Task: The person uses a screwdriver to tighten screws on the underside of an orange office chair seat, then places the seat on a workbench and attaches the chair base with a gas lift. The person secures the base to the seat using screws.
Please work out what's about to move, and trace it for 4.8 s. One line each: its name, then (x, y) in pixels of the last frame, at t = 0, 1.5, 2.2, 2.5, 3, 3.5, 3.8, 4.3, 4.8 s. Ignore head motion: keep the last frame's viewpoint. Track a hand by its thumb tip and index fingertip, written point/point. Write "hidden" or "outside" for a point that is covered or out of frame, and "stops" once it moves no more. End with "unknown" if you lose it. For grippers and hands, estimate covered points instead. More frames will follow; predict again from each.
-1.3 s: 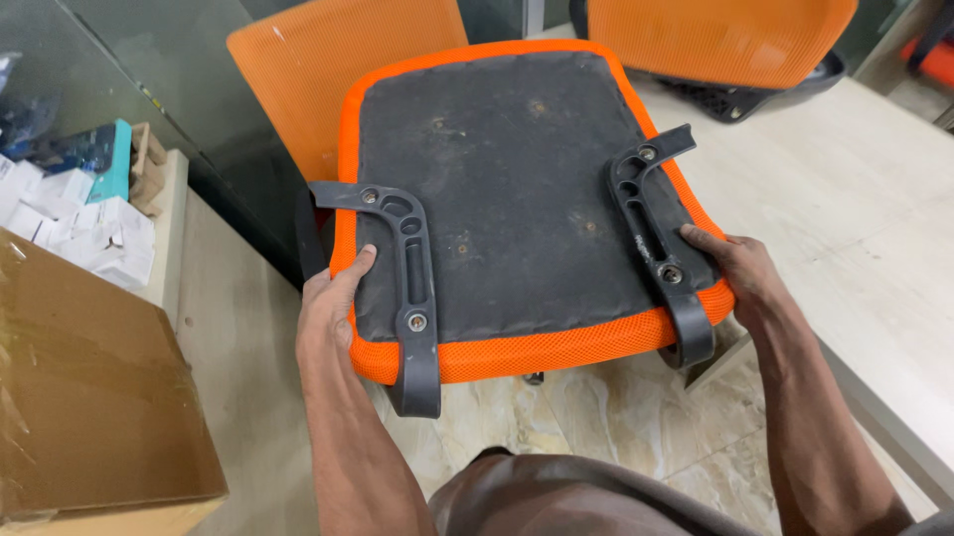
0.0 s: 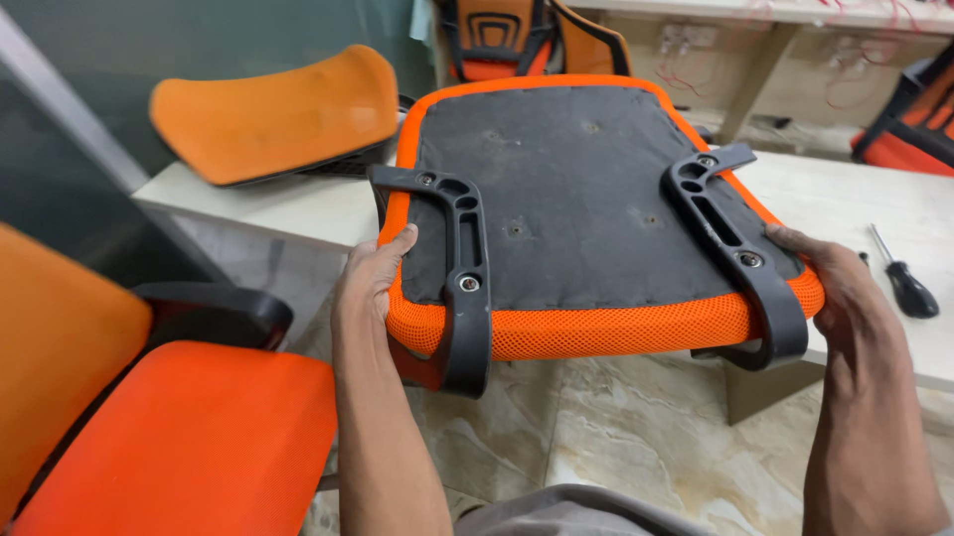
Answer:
orange chair seat with black armrests: (574, 208) (672, 127) (663, 130) (663, 129) (649, 125) (748, 117) stops
left hand: (411, 224)/(407, 233) (522, 109)/(505, 130) (519, 108)/(506, 132) (521, 110)/(508, 132) (514, 109)/(500, 124) (852, 72)/(852, 75) outside outside outside
right hand: (779, 229)/(767, 238) (797, 159)/(813, 176) (798, 158)/(808, 176) (800, 159)/(807, 178) (796, 158)/(804, 176) (913, 190)/(893, 201) outside outside outside

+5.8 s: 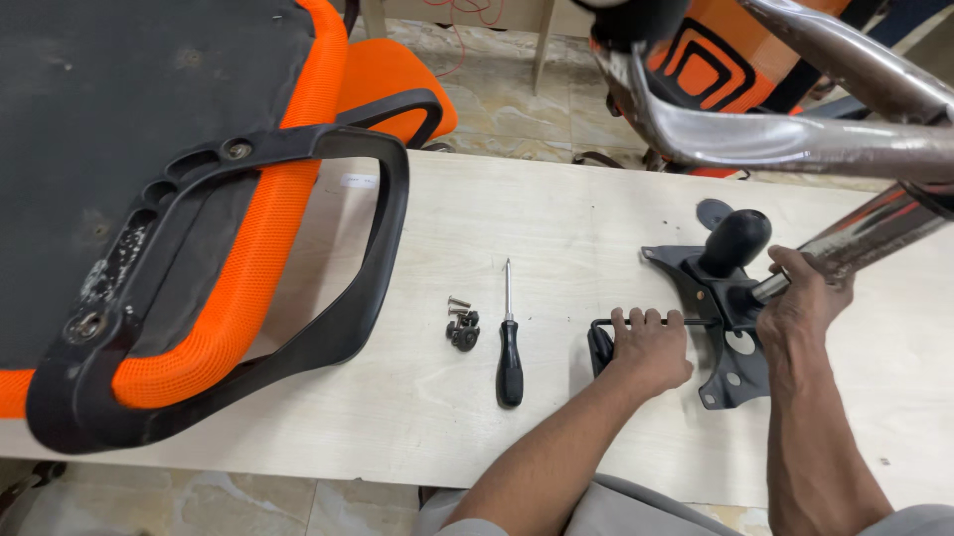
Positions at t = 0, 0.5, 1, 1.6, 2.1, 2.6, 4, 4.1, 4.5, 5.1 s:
chair base with gas lift and black mounting plate: (741, 302) (774, 297) (745, 220) (484, 123) (248, 39) (167, 40) (232, 76) (222, 72) (157, 63) (209, 83)
left hand: (686, 366)/(669, 321) (701, 331)/(676, 329) (596, 313)/(572, 311) (146, 310)/(133, 305) outside outside outside outside outside outside
right hand: (774, 255)/(822, 242) (805, 246)/(839, 236) (746, 181)/(760, 163) (75, 67)/(87, 9) outside outside outside outside outside (9, 219)/(22, 215)

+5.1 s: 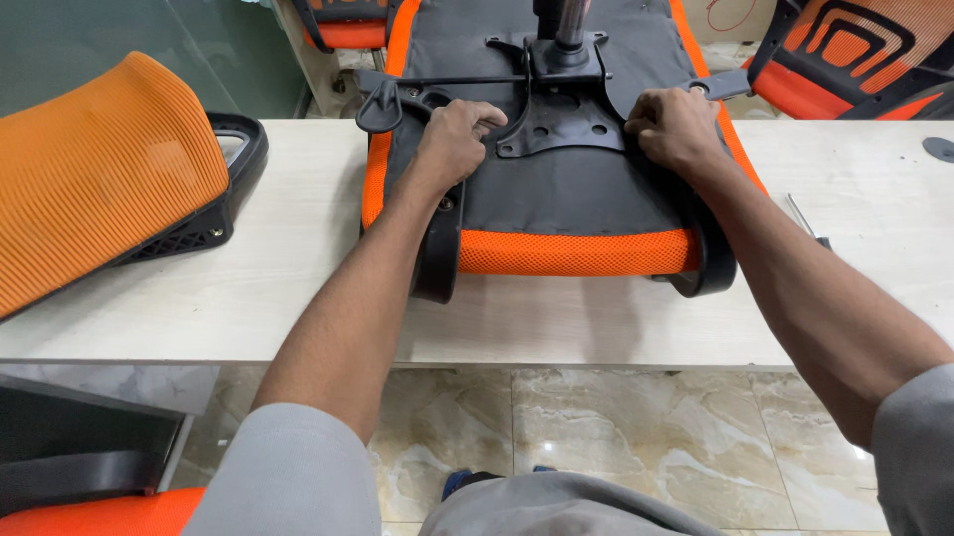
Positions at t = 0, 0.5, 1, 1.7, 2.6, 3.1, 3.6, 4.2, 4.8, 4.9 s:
left hand: (472, 132)/(501, 114) (502, 131)/(503, 135) (511, 137)/(506, 131) (509, 143)/(502, 141) (512, 135)/(507, 133) (513, 132)/(506, 131) (499, 100)/(497, 108) (495, 145)/(492, 143) stops
right hand: (631, 128)/(631, 126) (637, 133)/(639, 119) (629, 145)/(635, 138) (634, 145)/(633, 142) (623, 134)/(643, 137) (627, 136)/(636, 133) (640, 118)/(637, 122) (630, 138)/(637, 137) (636, 145)/(641, 143) (636, 143)/(642, 143)

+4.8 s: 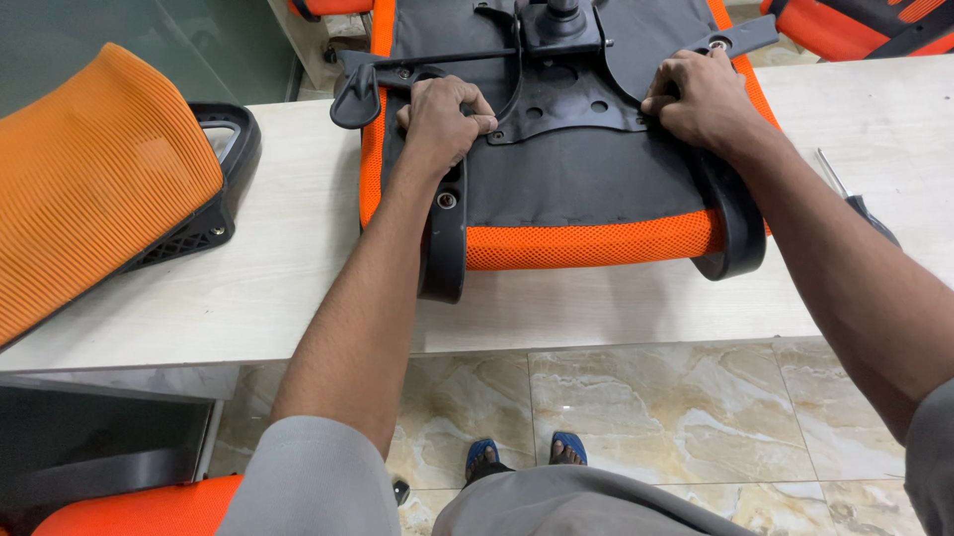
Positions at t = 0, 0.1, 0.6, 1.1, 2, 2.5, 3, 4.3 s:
left hand: (498, 125)/(492, 122) (498, 126)/(492, 120) (521, 108)/(504, 102) (520, 90)/(510, 93) (523, 90)/(513, 96) (522, 86)/(513, 93) (521, 87)/(512, 93) (510, 105)/(507, 100)
right hand: (650, 111)/(656, 108) (650, 109)/(657, 108) (607, 90)/(633, 96) (591, 67)/(631, 98) (592, 69)/(635, 104) (590, 66)/(628, 100) (589, 62)/(627, 95) (642, 94)/(649, 89)

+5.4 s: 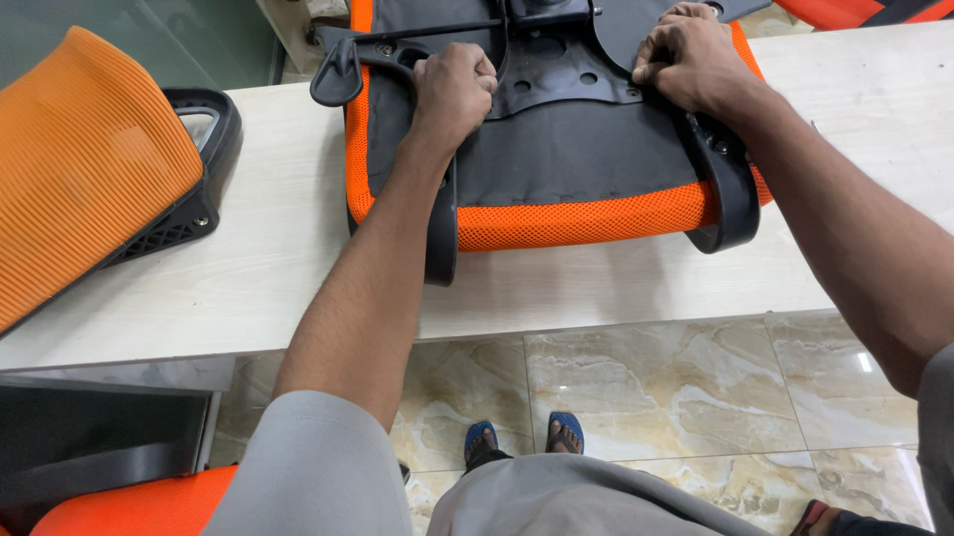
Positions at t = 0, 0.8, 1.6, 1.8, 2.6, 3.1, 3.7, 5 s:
left hand: (486, 79)/(487, 91) (485, 84)/(490, 89) (499, 70)/(485, 81) (485, 46)/(476, 59) (486, 92)/(474, 91) (482, 90)/(474, 96) (482, 88)/(473, 97) (498, 78)/(493, 90)
right hand: (637, 82)/(640, 74) (642, 77)/(646, 75) (629, 77)/(630, 67) (630, 57)/(630, 56) (628, 72)/(629, 67) (630, 77)/(628, 67) (636, 75)/(630, 67) (618, 66)/(621, 65)

